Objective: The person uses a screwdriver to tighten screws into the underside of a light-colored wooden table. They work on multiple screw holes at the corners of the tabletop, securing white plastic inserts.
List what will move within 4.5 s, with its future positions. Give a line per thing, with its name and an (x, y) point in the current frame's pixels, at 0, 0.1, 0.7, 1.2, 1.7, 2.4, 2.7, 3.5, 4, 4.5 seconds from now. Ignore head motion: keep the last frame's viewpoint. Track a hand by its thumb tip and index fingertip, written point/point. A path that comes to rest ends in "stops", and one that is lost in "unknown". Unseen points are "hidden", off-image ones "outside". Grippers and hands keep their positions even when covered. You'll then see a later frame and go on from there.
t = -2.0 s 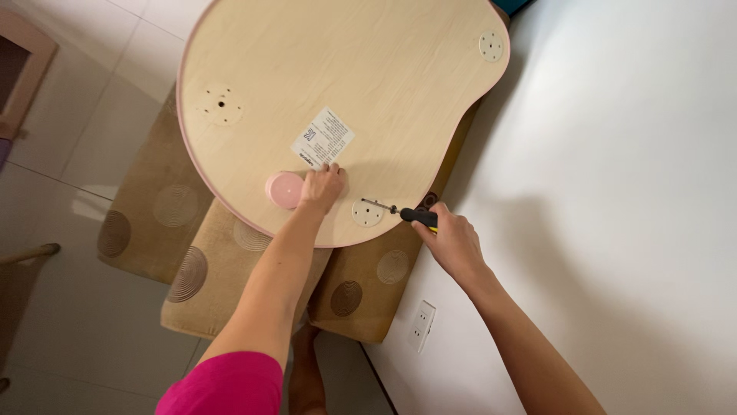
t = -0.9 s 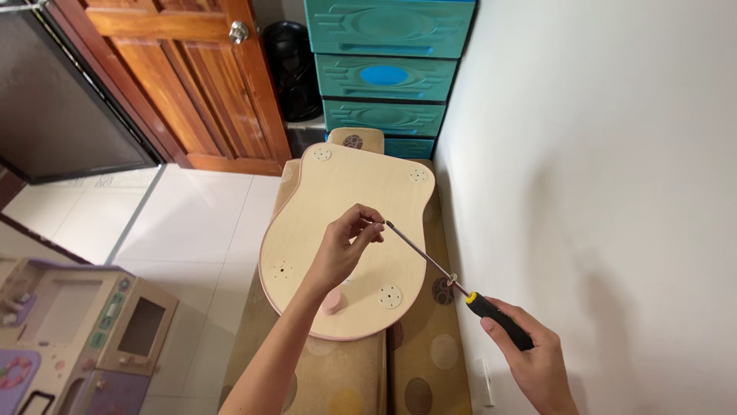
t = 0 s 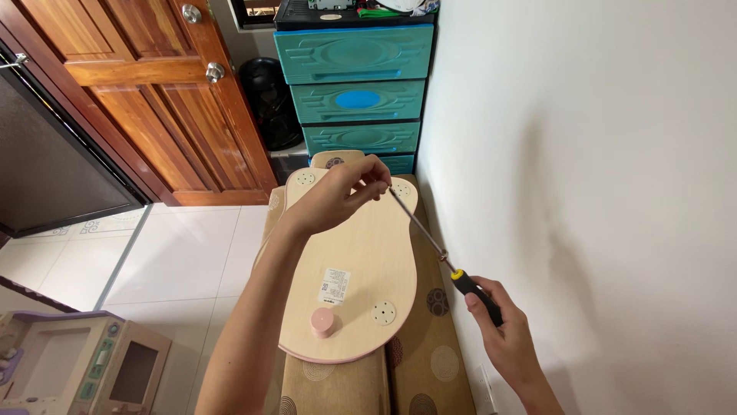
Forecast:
black and yellow screwdriver: (450, 266) (454, 267) (458, 269) (434, 267) (408, 312) (397, 308) (391, 308) stops
small metal screw: (387, 184) (385, 188) (382, 195) (375, 247) (387, 323) (385, 329) (374, 308) (372, 308) (379, 307) (381, 310)
left hand: (382, 188)/(384, 187) (379, 190)/(382, 184) (378, 195)/(381, 193) (371, 249)/(369, 246) (388, 328)/(388, 322) (387, 334)/(386, 327) (384, 343)/(372, 317) (375, 336)/(375, 317) (375, 336)/(380, 317) (370, 342)/(378, 318)
right hand: (468, 297)/(466, 286) (474, 297)/(471, 284) (478, 297)/(480, 284) (457, 282)/(463, 269) (424, 323)/(425, 316) (408, 315)/(412, 310) (405, 312)/(404, 302) (401, 305)/(394, 298) (408, 310)/(393, 294) (400, 307)/(397, 298)

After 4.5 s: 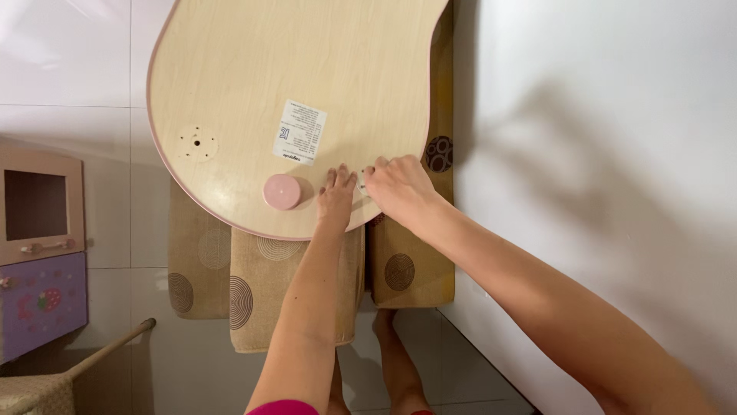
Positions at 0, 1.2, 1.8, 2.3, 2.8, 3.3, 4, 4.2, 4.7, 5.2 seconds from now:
black and yellow screwdriver: (366, 186) (376, 187) (371, 186) (375, 184) (374, 184) (367, 185) (381, 181) (380, 187) (381, 183) (376, 187)
right hand: (389, 185)/(386, 172) (394, 196)/(382, 163) (402, 187)/(396, 176) (394, 177)/(403, 175) (401, 183)/(376, 163) (400, 188)/(384, 174) (394, 189)/(393, 163) (401, 182)/(403, 176) (391, 188)/(408, 188) (385, 188)/(399, 179)

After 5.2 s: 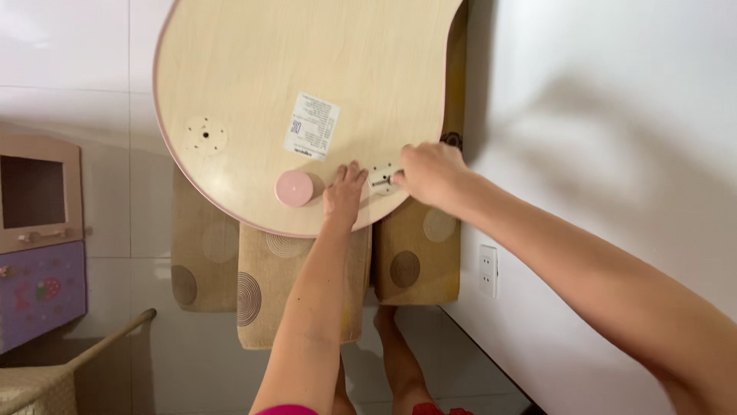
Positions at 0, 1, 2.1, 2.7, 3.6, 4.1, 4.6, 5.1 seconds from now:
black and yellow screwdriver: (390, 180) (388, 181) (390, 178) (387, 183) outside outside outside outside
left hand: (348, 194)/(365, 168) (352, 192)/(367, 166) (349, 196)/(363, 169) (319, 253)/(320, 220) outside outside unknown
right hand: (400, 181)/(414, 171) (406, 190)/(393, 173) (397, 166)/(412, 177) (400, 182)/(408, 185) outside outside outside outside

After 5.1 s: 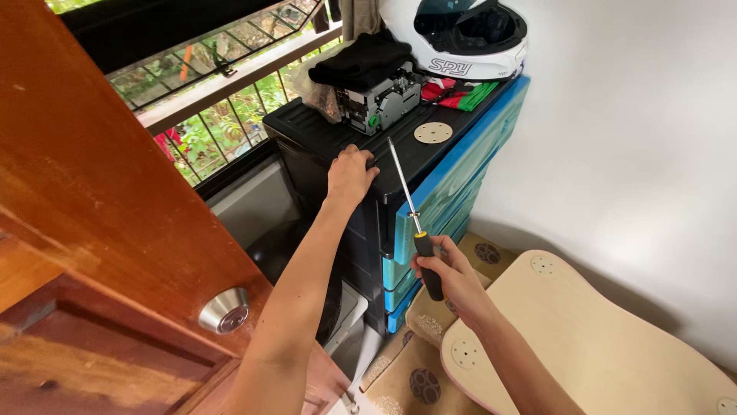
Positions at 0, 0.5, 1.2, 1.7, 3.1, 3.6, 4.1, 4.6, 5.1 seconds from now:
black and yellow screwdriver: (418, 227) (434, 235) (553, 293) outside outside outside outside outside outside
small metal screw: hidden (393, 161) (475, 200) (605, 306) (686, 375) (684, 379) (691, 381) (698, 383) (708, 394)
left hand: (376, 173)/(371, 161) (391, 163)/(391, 163) (484, 202)/(486, 202) (637, 318)/(636, 316) (712, 380)/(713, 377) (713, 383)/(711, 379) (711, 384)/(715, 380) (716, 381)/(718, 382) (717, 388)/(722, 389)
right hand: (423, 259)/(420, 248) (438, 255)/(438, 244) (561, 315)/(565, 298) outside outside outside outside outside outside

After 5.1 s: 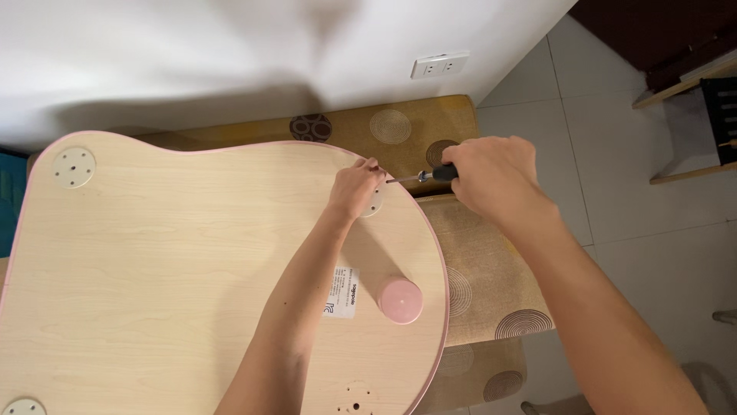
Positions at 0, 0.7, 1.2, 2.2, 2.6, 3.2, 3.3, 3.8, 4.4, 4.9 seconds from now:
black and yellow screwdriver: (428, 175) (414, 175) (404, 170) (377, 161) (367, 175) (384, 165) (396, 161) (427, 209) (417, 241) (392, 303)
small metal screw: (383, 182) (366, 177) (366, 176) (367, 179) (358, 185) (360, 164) (360, 164) (363, 166) (366, 168) (318, 201)
left hand: (372, 185)/(378, 180) (362, 176)/(364, 175) (364, 176)/(366, 174) (369, 196)/(360, 172) (373, 253)/(355, 190) (370, 252)/(353, 181) (368, 244)/(350, 184) (362, 163)/(364, 158) (360, 169)/(367, 171) (312, 202)/(323, 202)
right hand: (468, 178)/(458, 175) (446, 180)/(439, 175) (437, 170)/(433, 170) (400, 153)/(395, 139) (395, 166)/(390, 160) (411, 157)/(405, 149) (431, 163)/(426, 152) (445, 235)/(454, 226) (433, 277)/(438, 270) (408, 357)/(425, 335)

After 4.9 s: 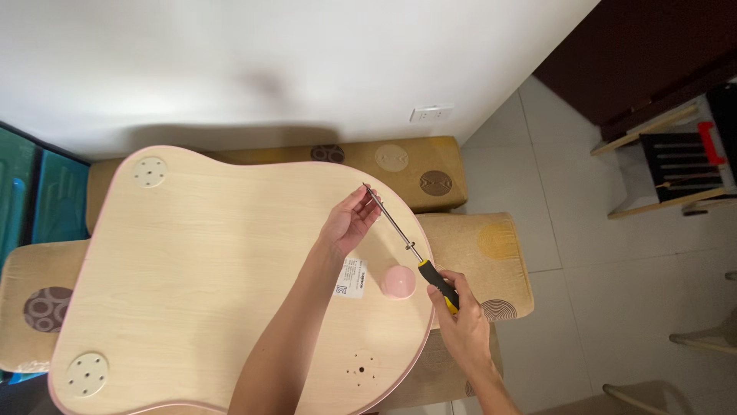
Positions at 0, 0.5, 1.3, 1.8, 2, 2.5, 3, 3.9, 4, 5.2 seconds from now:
black and yellow screwdriver: (418, 256) (403, 298) (494, 320) (449, 228) (435, 211) (421, 194) (400, 202) (397, 203) (399, 203) (399, 196)
small metal screw: (366, 186) (347, 210) (390, 265) (384, 231) (378, 232) (380, 227) (384, 227) (393, 212) (395, 210) (399, 210)
left hand: (361, 187)/(368, 188) (345, 215)/(350, 214) (387, 266)/(392, 261) (398, 234)/(382, 228) (393, 232)/(379, 229) (390, 227)/(381, 226) (391, 227)/(382, 224) (397, 262)/(380, 233) stops
right hand: (431, 289)/(441, 279) (424, 337)/(426, 321) (526, 344)/(509, 310) (479, 236)/(457, 218) (464, 214)/(442, 202) (446, 187)/(425, 185) (422, 188)/(413, 188) (409, 189)/(402, 186) (419, 197)/(396, 186) (408, 198)/(394, 175)

